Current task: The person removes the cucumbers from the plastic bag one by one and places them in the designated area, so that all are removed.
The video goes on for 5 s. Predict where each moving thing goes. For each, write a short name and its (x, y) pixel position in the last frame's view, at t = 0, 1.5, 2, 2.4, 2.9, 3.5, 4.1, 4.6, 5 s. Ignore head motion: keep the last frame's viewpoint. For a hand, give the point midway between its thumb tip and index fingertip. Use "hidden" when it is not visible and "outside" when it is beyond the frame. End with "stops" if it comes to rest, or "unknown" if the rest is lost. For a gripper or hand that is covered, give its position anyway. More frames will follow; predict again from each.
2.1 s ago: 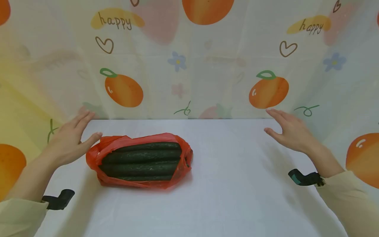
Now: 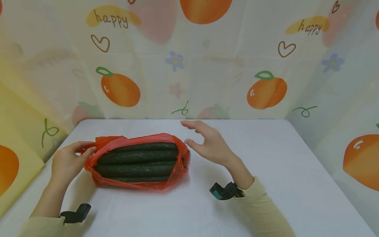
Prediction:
dark green cucumber: (136, 170) (136, 170) (137, 171) (137, 172) (136, 168) (126, 159) (111, 161) (139, 144) (158, 140)
right hand: (180, 133) (136, 166) (140, 170) (139, 170) (142, 166) (138, 158) (128, 158) (148, 144) (165, 140)

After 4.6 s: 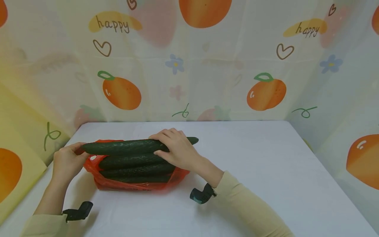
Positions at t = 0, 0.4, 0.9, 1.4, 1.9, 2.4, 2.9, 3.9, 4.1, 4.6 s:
dark green cucumber: (140, 146) (159, 142) (180, 140) (196, 136) (213, 129) (225, 129) (235, 133) (235, 135) stops
right hand: (149, 146) (166, 142) (183, 140) (197, 137) (214, 130) (225, 129) (234, 133) stops

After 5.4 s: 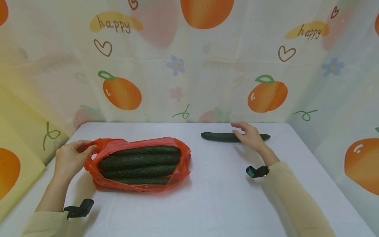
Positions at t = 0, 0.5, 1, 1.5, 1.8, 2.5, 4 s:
right hand: (228, 128) (215, 126) (198, 128) (180, 130) (165, 135) (136, 149) (142, 159)

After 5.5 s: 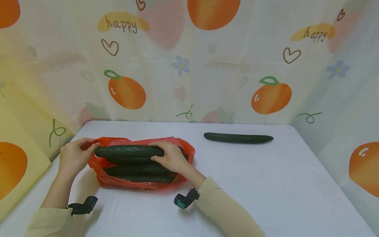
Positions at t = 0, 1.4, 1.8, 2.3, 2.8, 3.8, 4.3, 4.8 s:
dark green cucumber: (142, 152) (145, 145) (163, 138) (189, 131) (211, 128) (235, 138) (241, 141) (241, 143)
right hand: (147, 151) (153, 143) (171, 137) (193, 131) (213, 129) (234, 138) (240, 141) (239, 143)

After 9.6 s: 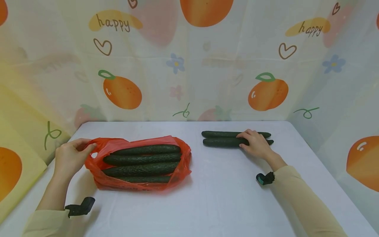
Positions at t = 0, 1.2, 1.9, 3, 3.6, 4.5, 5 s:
right hand: (235, 141) (231, 136) (212, 135) (167, 141) (145, 153) (146, 164) (147, 166)

